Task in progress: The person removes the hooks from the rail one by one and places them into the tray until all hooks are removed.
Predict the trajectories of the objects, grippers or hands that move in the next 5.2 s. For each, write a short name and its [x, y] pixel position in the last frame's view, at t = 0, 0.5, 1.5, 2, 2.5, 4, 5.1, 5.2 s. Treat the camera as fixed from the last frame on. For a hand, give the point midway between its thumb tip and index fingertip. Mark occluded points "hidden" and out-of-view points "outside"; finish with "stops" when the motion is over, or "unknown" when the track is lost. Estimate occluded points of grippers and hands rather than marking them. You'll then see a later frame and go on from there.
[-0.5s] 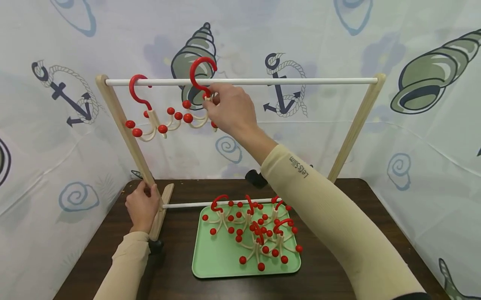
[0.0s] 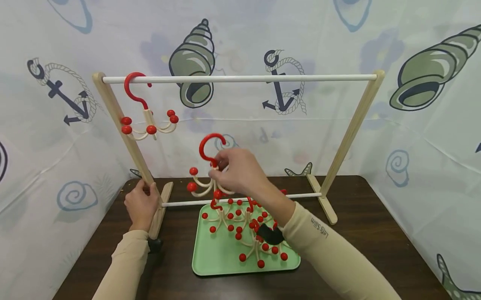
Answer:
cream multi-prong hanger with red hook: [214, 172] [207, 234] stops
cream multi-prong hanger with red hook: [149, 114] [149, 114] [149, 114] [149, 114] [149, 114] [147, 115] [194, 103] [198, 111]
right hand: [205, 171] [199, 229] [204, 230] [205, 233] [208, 235] [139, 121] [187, 108] [190, 115]

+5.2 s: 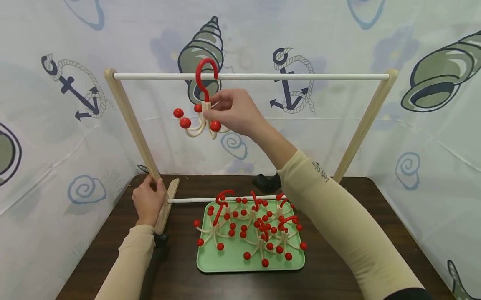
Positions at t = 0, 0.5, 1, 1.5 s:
cream multi-prong hanger with red hook: [206, 108] [220, 218] [227, 256] [227, 253]
right hand: [200, 112] [211, 215] [220, 257] [220, 251]

